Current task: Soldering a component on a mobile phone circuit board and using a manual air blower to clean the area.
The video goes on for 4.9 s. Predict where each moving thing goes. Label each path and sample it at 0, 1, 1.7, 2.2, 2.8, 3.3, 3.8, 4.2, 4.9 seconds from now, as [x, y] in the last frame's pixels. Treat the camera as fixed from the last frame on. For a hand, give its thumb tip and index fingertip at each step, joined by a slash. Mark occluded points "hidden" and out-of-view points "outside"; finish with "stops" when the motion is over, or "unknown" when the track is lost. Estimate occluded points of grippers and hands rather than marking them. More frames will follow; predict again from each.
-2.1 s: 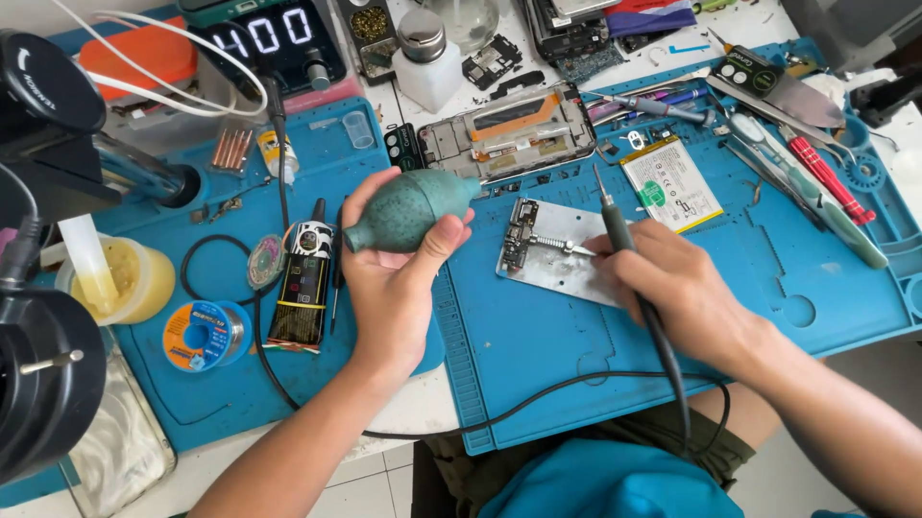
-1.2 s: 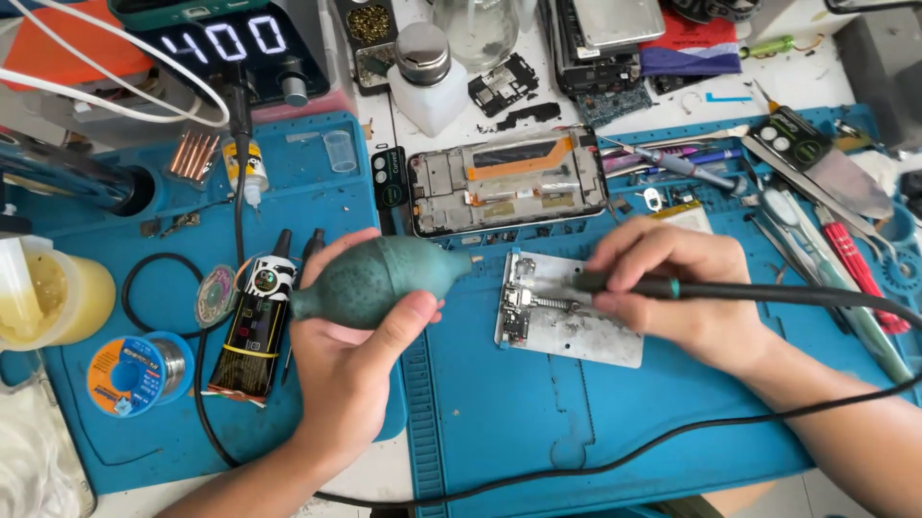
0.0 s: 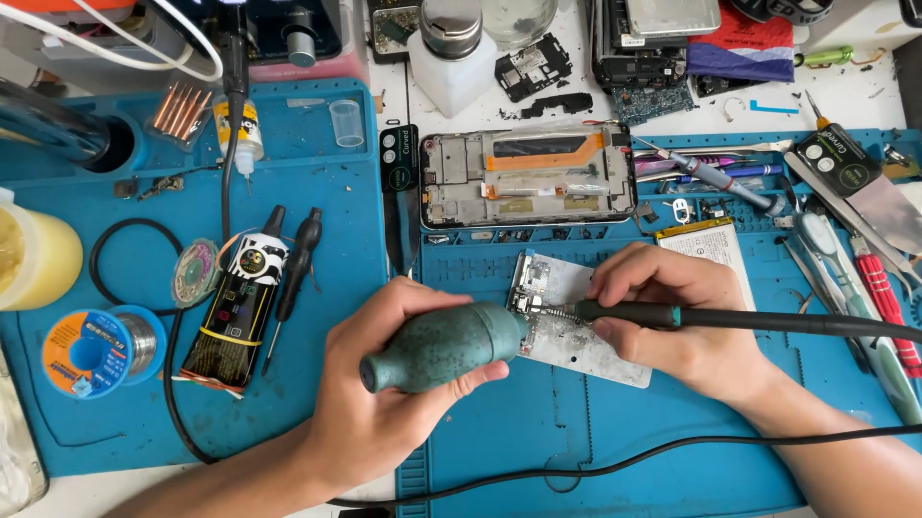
green rubber air blower: [447, 345] [442, 328] [447, 312] [438, 300] stops
black and green soldering iron: [673, 317] [671, 339] [667, 343] [665, 340] [665, 343] [663, 344] [661, 352] [662, 347] [665, 341]
left hand: [505, 376]/[468, 315] [491, 382]/[450, 280] [438, 340]/[449, 267] [431, 315]/[435, 260] stops
right hand: [598, 328]/[608, 309] [591, 339]/[604, 328] [587, 343]/[604, 334] [588, 344]/[602, 336] stops

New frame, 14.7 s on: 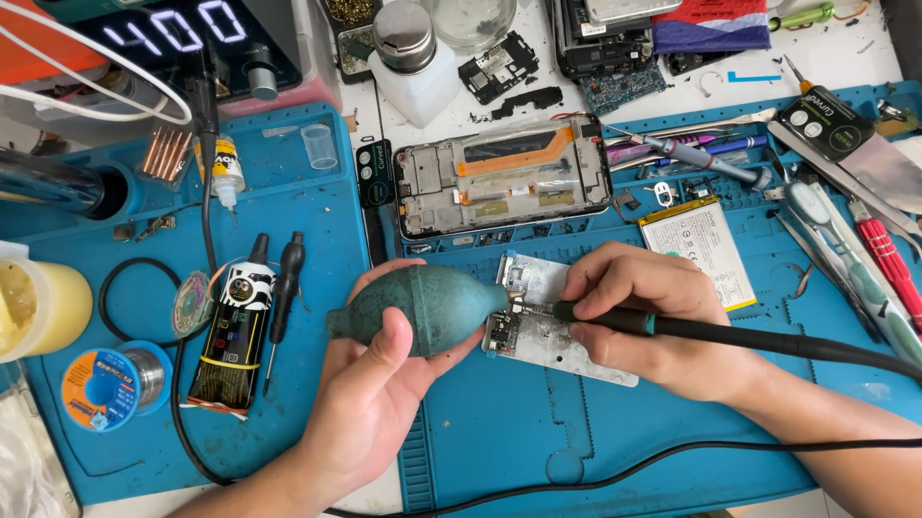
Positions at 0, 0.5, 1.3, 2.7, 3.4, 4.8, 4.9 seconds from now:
black and green soldering iron: [648, 322] [647, 329] [646, 335] [642, 347] [639, 348] [642, 343] [643, 343]

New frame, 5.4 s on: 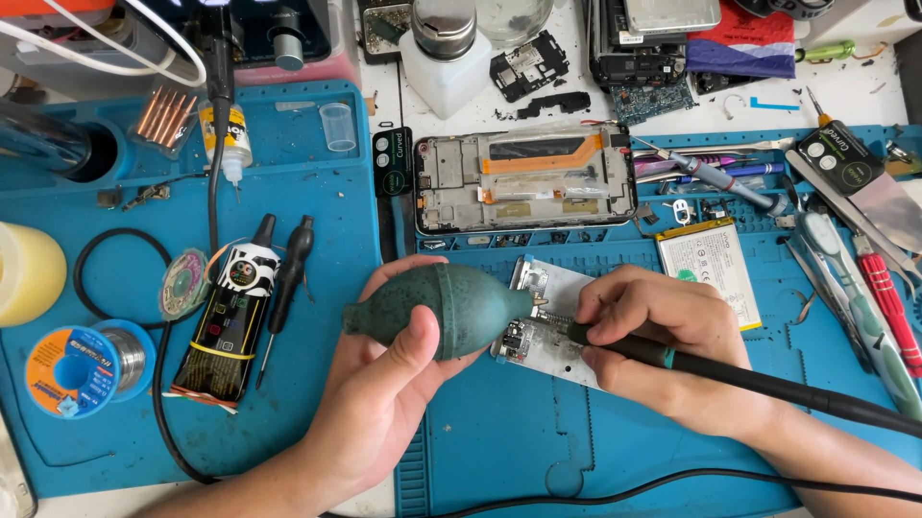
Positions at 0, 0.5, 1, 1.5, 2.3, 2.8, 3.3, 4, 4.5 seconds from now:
green rubber air blower: [439, 311] [438, 311] [437, 311] [439, 311] [440, 311] [441, 373] [433, 340] stops
left hand: [426, 311]/[442, 270] [425, 310]/[439, 267] [424, 312]/[439, 268] [429, 314]/[439, 268] [429, 312]/[441, 268] [490, 383]/[460, 326] [487, 365]/[438, 289] [485, 353]/[455, 302] [484, 357]/[451, 302]

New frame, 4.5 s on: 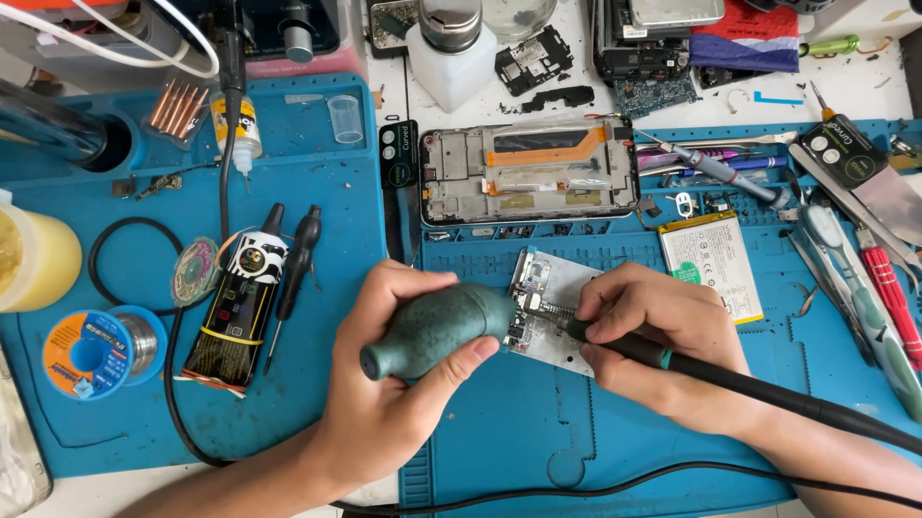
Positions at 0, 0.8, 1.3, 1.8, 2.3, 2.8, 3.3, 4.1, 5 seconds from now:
left hand: [485, 345]/[453, 292] [487, 343]/[466, 320] [495, 351]/[448, 281] [497, 362]/[448, 281] [497, 364]/[450, 284] [484, 337]/[462, 311] [491, 347]/[452, 285] [495, 355]/[447, 282] [491, 355]/[446, 279]

